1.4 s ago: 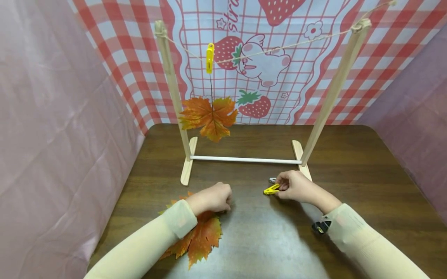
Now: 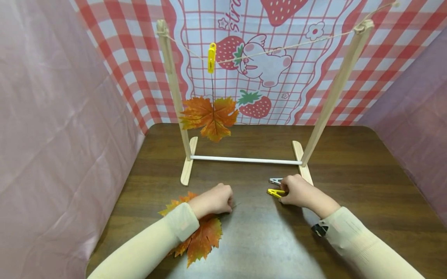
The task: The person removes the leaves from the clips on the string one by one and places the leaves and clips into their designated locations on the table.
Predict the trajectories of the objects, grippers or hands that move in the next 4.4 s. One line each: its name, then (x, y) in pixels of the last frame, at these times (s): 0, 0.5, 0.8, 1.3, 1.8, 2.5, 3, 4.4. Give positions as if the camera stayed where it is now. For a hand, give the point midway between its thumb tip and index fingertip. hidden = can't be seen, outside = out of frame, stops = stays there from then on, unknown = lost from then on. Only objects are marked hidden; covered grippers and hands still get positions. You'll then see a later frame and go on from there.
left hand: (232, 209) (237, 202) (239, 187) (234, 167) (224, 153) (214, 136) (208, 125) (204, 92)
right hand: (286, 196) (284, 190) (282, 182) (279, 167) (276, 157) (270, 137) (267, 125) (248, 76)

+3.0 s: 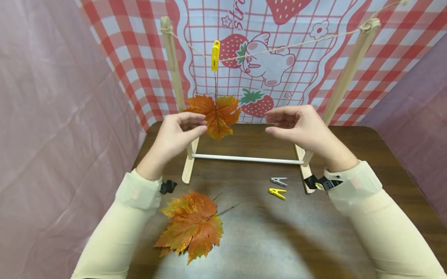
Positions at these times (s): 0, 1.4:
left hand: (210, 123) (207, 90)
right hand: (270, 124) (252, 75)

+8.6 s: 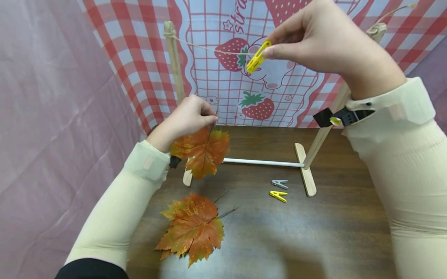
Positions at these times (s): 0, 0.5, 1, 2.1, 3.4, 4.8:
yellow clothespin: (258, 57) (267, 75) (271, 93) (276, 132) (273, 166) (274, 194)
orange maple leaf: (204, 150) (202, 158) (200, 166) (198, 188) (194, 207) (191, 217)
left hand: (222, 122) (222, 128) (220, 135) (221, 156) (219, 178) (213, 189)
right hand: (270, 52) (275, 79) (280, 96) (283, 134) (282, 166) (284, 194)

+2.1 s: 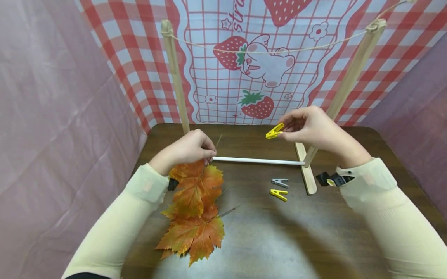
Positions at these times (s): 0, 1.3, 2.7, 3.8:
yellow clothespin: (275, 131) (273, 165) (274, 193) (274, 201)
orange maple leaf: (197, 188) (194, 207) (191, 217) (191, 220)
left hand: (220, 155) (219, 177) (213, 189) (213, 189)
right hand: (282, 132) (282, 165) (284, 193) (286, 203)

